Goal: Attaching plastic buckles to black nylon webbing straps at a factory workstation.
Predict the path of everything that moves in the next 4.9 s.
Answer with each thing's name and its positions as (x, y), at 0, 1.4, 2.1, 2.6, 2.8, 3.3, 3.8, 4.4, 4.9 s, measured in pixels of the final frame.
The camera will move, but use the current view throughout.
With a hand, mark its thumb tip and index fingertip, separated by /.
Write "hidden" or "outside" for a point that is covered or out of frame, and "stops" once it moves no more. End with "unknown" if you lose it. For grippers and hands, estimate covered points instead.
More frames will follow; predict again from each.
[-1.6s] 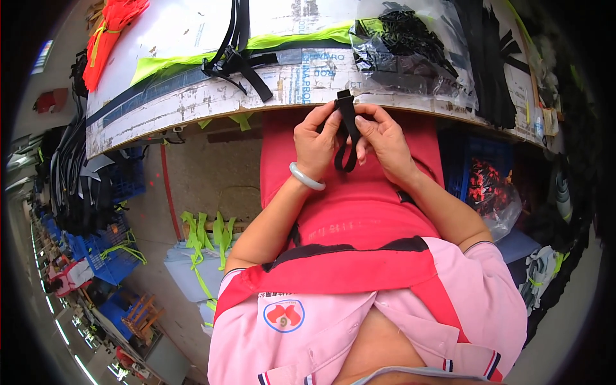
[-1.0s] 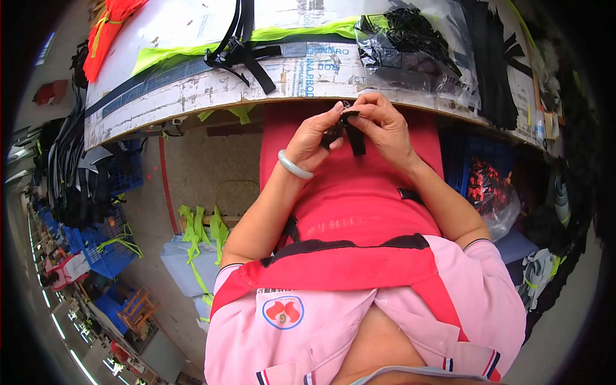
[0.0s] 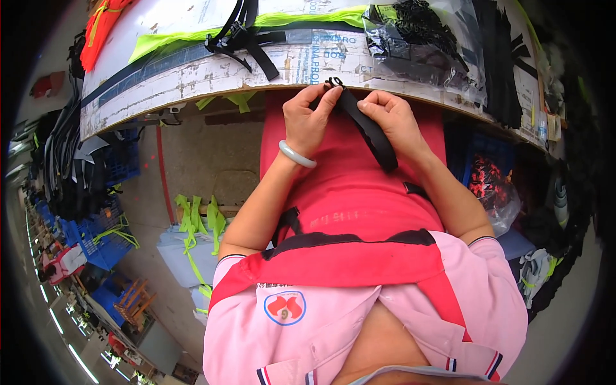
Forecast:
black webbing strap with buckle: (370, 130) (243, 9) hidden hidden hidden hidden hidden hidden hidden
black plastic buckle: hidden hidden (274, 100) (274, 122) (282, 120) (343, 121) (340, 120) (341, 121) (378, 114)
black webbing strap: hidden hidden hidden hidden hidden hidden hidden (481, 46) (445, 80)
left hand: (339, 93)/(336, 89) (208, 38)/(207, 34) (270, 107)/(277, 98) (268, 119)/(276, 118) (282, 121)/(287, 118) (345, 126)/(344, 126) (343, 128)/(339, 124) (341, 127)/(338, 124) (374, 126)/(374, 119)
right hand: (360, 106)/(361, 114) (307, 51)/(303, 52) (280, 99)/(283, 101) (278, 122)/(284, 124) (288, 120)/(292, 122) (480, 65)/(481, 57) (490, 84)/(492, 77) (496, 71)/(488, 63) (402, 91)/(391, 90)

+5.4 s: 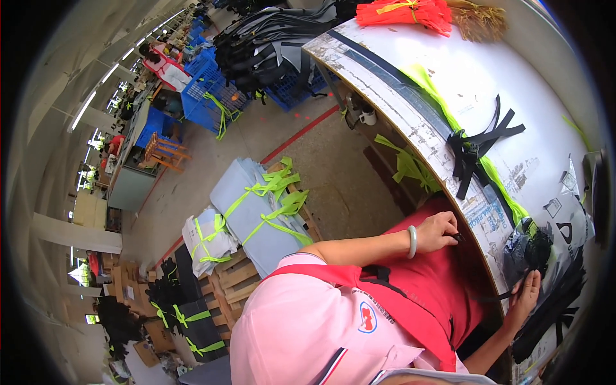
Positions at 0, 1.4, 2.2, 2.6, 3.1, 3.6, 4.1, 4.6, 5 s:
black plastic buckle: (456, 237) (469, 234) (468, 223) (465, 229) (483, 159) hidden hidden hidden hidden
black webbing strap: (499, 296) (473, 244) (461, 263) (445, 262) (494, 154) hidden hidden hidden hidden
handful of black plastic buckles: hidden hidden hidden hidden hidden hidden hidden (551, 240) (531, 261)
left hand: (454, 242)/(454, 237) (468, 229)/(469, 236) (464, 226)/(466, 224) (458, 232)/(463, 230) (485, 153)/(483, 153) (508, 224)/(513, 220) (550, 261)/(558, 236) (553, 248)/(550, 238) (545, 255)/(540, 256)
right hand: (534, 273)/(530, 271) (480, 248)/(484, 240) (469, 246)/(463, 252) (473, 230)/(470, 236) (537, 161)/(534, 156) (459, 254)/(454, 249) (440, 265)/(438, 259) (440, 265)/(437, 259) (474, 267)/(467, 264)

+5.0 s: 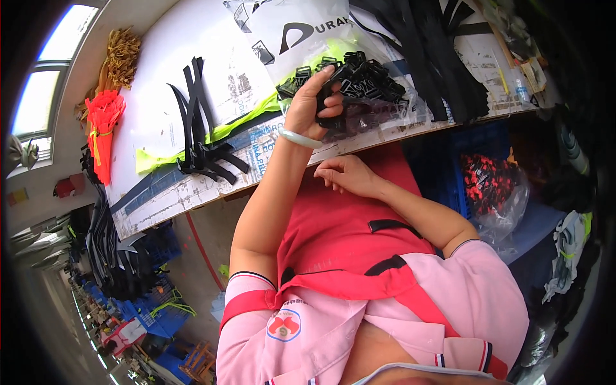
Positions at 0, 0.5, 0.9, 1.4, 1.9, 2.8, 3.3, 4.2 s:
handful of black plastic buckles: (329, 96) (310, 155) (314, 219) (315, 223) (312, 217) (318, 210) (320, 210) (312, 206)
black plastic buckle: hidden hidden hidden (328, 205) (316, 191) (324, 183) (326, 184) (313, 181)
black webbing strap: hidden hidden hidden hidden hidden (383, 128) (384, 128) (475, 112)
left hand: (328, 69)/(330, 76) (304, 141)/(316, 143) (301, 189)/(325, 201) (314, 197)/(332, 209) (311, 194)/(323, 195) (315, 189)/(328, 191) (322, 191)/(332, 194) (309, 185)/(319, 185)
right hand: (321, 173)/(318, 178) (335, 191)/(331, 191) (328, 228)/(326, 225) (337, 202)/(328, 199) (439, 110)/(440, 98) (351, 184)/(349, 185) (350, 187)/(350, 190) (501, 82)/(482, 72)

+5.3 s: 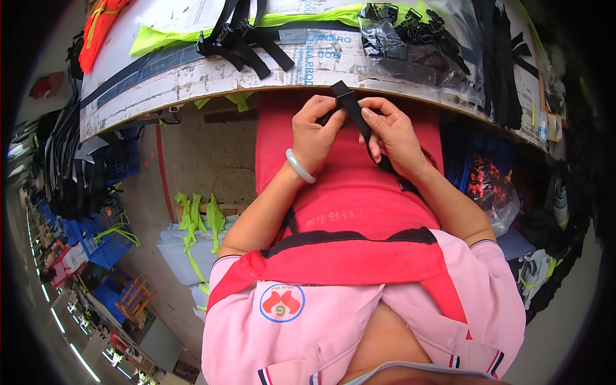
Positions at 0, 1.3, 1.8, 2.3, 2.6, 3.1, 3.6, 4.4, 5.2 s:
handful of black plastic buckles: (325, 117) (312, 116) (297, 141) (228, 64) (239, 79) (307, 108) (319, 111) (345, 138) (324, 131)
black plastic buckle: (342, 92) (336, 94) (324, 125) (239, 32) hidden hidden hidden hidden hidden
black webbing strap: (366, 130) (366, 142) (326, 117) (247, 13) hidden hidden hidden hidden hidden
black plastic buckle: hidden hidden hidden hidden hidden hidden (347, 100) (366, 126) (343, 130)
black webbing strap: hidden hidden hidden hidden hidden hidden hidden (490, 82) (423, 103)
left hand: (344, 108)/(345, 104) (332, 101)/(332, 97) (315, 132)/(320, 125) (231, 32)/(236, 32) (247, 62)/(249, 56) (315, 90)/(319, 89) (337, 107)/(337, 100) (363, 130)/(361, 136) (339, 136)/(336, 130)
right hand: (365, 110)/(357, 112) (355, 115)/(354, 125) (330, 70)/(337, 75) (279, 20)/outside (288, 73)/(284, 70) (322, 110)/(318, 110) (350, 104)/(349, 99) (487, 107)/(491, 109) (496, 84)/(483, 77)

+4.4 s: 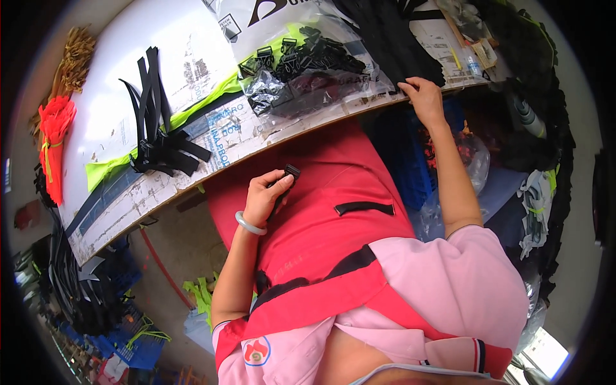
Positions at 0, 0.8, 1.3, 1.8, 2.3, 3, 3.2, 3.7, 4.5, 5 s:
handful of black plastic buckles: (279, 193) (261, 193) (258, 200) (245, 181) (245, 181) (255, 204) (248, 209) (257, 218) (216, 247) (182, 174)
black plastic buckle: (292, 172) (277, 184) (259, 152) (255, 149) (254, 149) (252, 161) (243, 165) (245, 169) (228, 217) (172, 127)
black webbing strap: (393, 56) (327, 126) (286, 179) (283, 193) (278, 192) (267, 178) (281, 158) (295, 190) (213, 143) (168, 115)
left hand: (290, 177)/(292, 182) (275, 191)/(272, 186) (257, 162)/(260, 155) (254, 161)/(251, 152) (251, 162)/(245, 151) (251, 169)/(264, 172) (242, 169)/(249, 174) (248, 174)/(250, 172) (222, 222)/(228, 219) (169, 140)/(167, 134)
right hand: (402, 83)/(407, 81) (385, 63)/(370, 64) (277, 168)/(277, 173) (274, 167)/(270, 175) (273, 163)/(265, 166) (265, 171)/(258, 164) (301, 153)/(285, 152) (273, 176)/(280, 181) (195, 38)/(204, 38) (206, 125)/(202, 116)

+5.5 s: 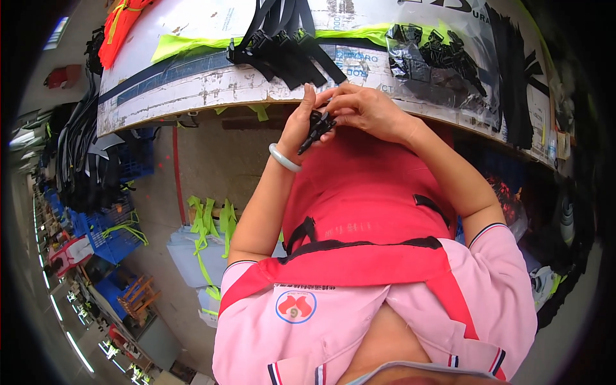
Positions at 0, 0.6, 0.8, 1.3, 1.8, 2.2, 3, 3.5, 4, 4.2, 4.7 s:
handful of black plastic buckles: (317, 130) (332, 170) (332, 154) (362, 146) (383, 155) (339, 139) (360, 167) (356, 157) (351, 145) (353, 145) (350, 150)
black plastic buckle: hidden (353, 152) (342, 135) (376, 127) (405, 145) (353, 118) (382, 154) (353, 162) (367, 107) (367, 108) (369, 115)
black webbing strap: hidden hidden hidden (512, 99) (468, 115) (418, 125) (397, 143) (428, 137) (379, 145) (384, 134) (383, 151)
left hand: (302, 84)/(339, 91) (348, 147)/(359, 156) (335, 130)/(349, 131) (366, 124)/(383, 132) (401, 141)/(402, 143) (347, 115)/(351, 128) (375, 156)/(376, 156) (348, 162)/(348, 158) (362, 123)/(365, 114) (364, 123)/(365, 111) (360, 121)/(371, 127)
right hand: (340, 120)/(329, 110) (378, 151)/(376, 146) (475, 110)/(474, 107) (514, 122)/(511, 117) (429, 135)/(416, 139) (517, 110)/(504, 104) (405, 132)/(405, 129) (512, 125)/(500, 115) (386, 144)/(382, 149) (395, 129)/(386, 132) (381, 131)/(377, 126)

